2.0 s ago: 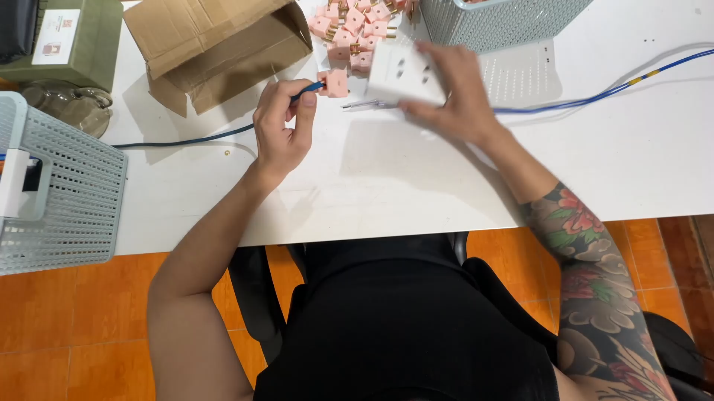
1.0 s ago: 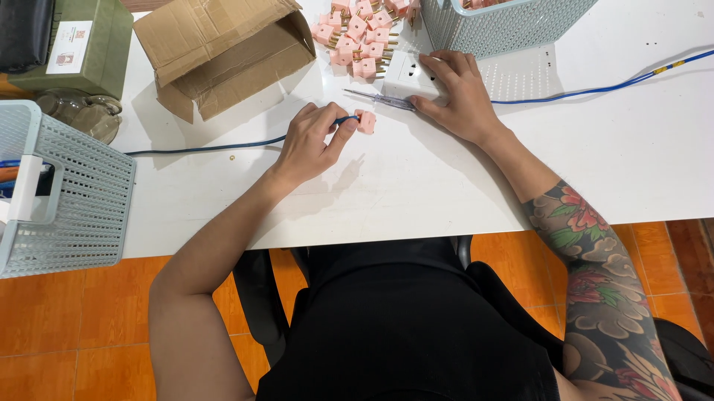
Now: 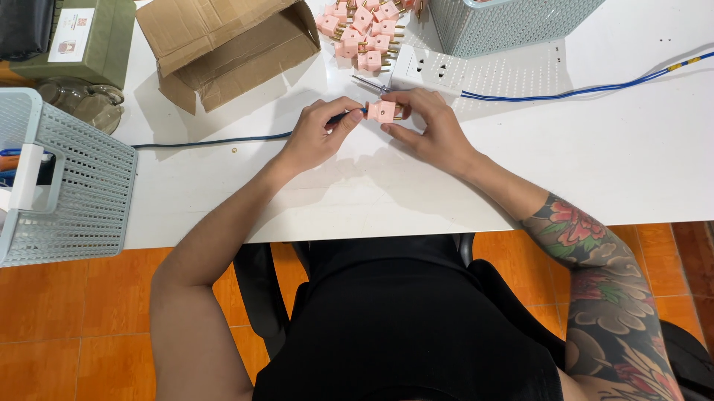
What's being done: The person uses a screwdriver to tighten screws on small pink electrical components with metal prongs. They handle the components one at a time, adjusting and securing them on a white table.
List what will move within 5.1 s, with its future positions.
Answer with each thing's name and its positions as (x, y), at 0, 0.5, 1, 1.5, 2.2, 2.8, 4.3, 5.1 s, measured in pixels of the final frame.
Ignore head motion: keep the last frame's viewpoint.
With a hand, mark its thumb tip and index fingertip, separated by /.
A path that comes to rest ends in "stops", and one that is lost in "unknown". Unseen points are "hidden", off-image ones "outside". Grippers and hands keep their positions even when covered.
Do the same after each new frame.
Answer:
pink plug on dark blue cable: (383, 111) (383, 126) (372, 124) (370, 123) (372, 127) stops
clear-handled screwdriver: (379, 88) (379, 88) (379, 88) (385, 93) (418, 66) (393, 92) (377, 109) (378, 115)
pink plug cover: (384, 111) (383, 126) hidden hidden hidden hidden hidden hidden
left hand: (360, 112)/(365, 117) (378, 137)/(370, 119) (375, 136)/(370, 117) (371, 134)/(373, 110) (373, 137)/(373, 116) (374, 138)/(372, 122) (378, 142)/(370, 129) (377, 142)/(373, 131)
right hand: (382, 128)/(382, 96) (388, 132)/(387, 117) (393, 123)/(380, 105) (403, 109)/(409, 96) (423, 59)/(429, 54) (412, 88)/(398, 64) (370, 108)/(365, 89) (373, 109)/(367, 97)

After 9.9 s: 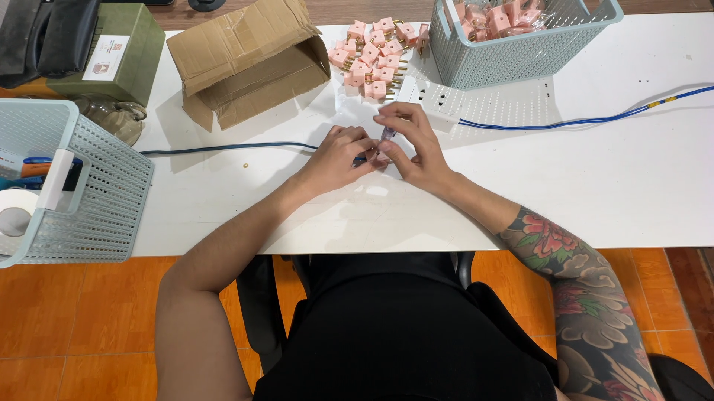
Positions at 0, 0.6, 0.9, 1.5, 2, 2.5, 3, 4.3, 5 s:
pink plug on dark blue cable: (380, 156) (380, 156) (381, 155) (378, 153) (377, 156) (377, 152) (376, 144) (350, 113) (351, 115)
clear-handled screwdriver: (386, 137) (386, 138) (386, 139) (417, 110) (404, 122) (403, 122) (410, 112) (435, 137) (432, 130)
small metal screw: hidden hidden hidden (378, 154) (377, 156) (377, 154) (377, 144) (358, 140) (358, 140)
left hand: (381, 164)/(377, 150) (382, 163)/(379, 150) (381, 163)/(378, 150) (382, 164)/(383, 146) (383, 168)/(383, 148) (381, 164)/(384, 143) (375, 156)/(382, 133) (337, 112)/(351, 96) (338, 113)/(352, 97)
right hand: (382, 141)/(376, 115) (387, 139)/(373, 118) (386, 144)/(384, 116) (418, 111)/(429, 96) (409, 132)/(408, 129) (406, 130)/(402, 123) (415, 118)/(410, 116) (390, 176)/(379, 164) (391, 162)/(369, 150)

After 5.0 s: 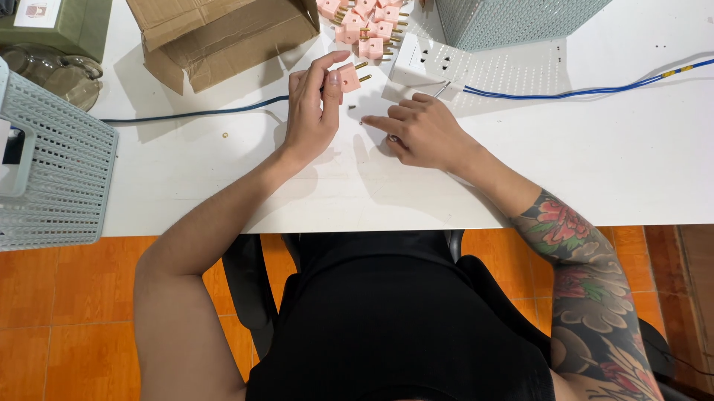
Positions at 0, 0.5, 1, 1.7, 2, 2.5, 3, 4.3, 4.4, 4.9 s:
pink plug on dark blue cable: (347, 79) (351, 82) (374, 115) (377, 117) (373, 119) (377, 129) stops
clear-handled screwdriver: (436, 97) (437, 98) (431, 111) (428, 117) (432, 110) (427, 113) (424, 91) (414, 104) (415, 104) (410, 89)
pink plug cover: (348, 78) (352, 82) (374, 114) (381, 111) (396, 98) (393, 105) stops
left hand: (332, 76)/(348, 57) (337, 77)/(352, 64) (365, 106)/(375, 91) (372, 127)/(373, 106) (373, 133)/(383, 100) (379, 138)/(379, 116) (381, 135)/(381, 121) (383, 143)/(380, 125) stops
right hand: (389, 133)/(365, 119) (376, 126)/(360, 106) (381, 127)/(381, 96) (384, 126)/(389, 104) (398, 113)/(403, 96) (398, 116)/(401, 89) (419, 88)/(407, 65) (413, 100)/(411, 71) (414, 99)/(411, 71) (410, 81)/(407, 52)

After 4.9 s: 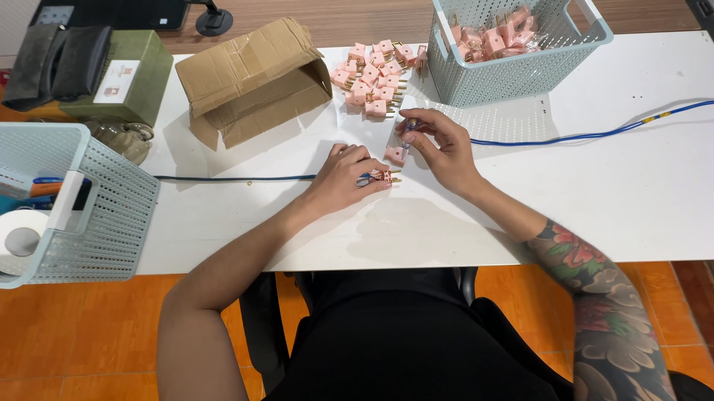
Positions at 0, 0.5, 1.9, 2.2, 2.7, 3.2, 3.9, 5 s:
right hand: (406, 134)/(402, 111) (416, 125)/(418, 105) (410, 127)/(414, 112) (404, 131)/(405, 116) (402, 134)/(402, 119) (401, 141)/(398, 121) (403, 144)/(400, 123) (397, 148)/(393, 127)

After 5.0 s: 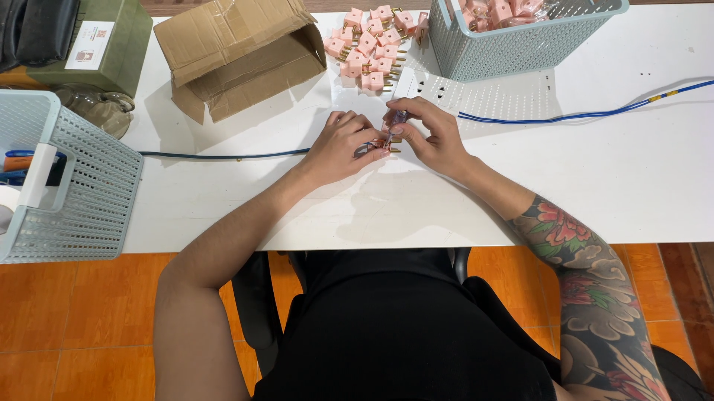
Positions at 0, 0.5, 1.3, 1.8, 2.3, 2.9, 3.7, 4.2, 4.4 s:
right hand: (392, 126)/(388, 103) (392, 126)/(387, 103) (394, 126)/(387, 103) (398, 125)/(391, 97) (397, 126)/(387, 104) (396, 124)/(391, 99) (397, 119)/(391, 90) (402, 114)/(402, 85) (401, 117)/(399, 90)

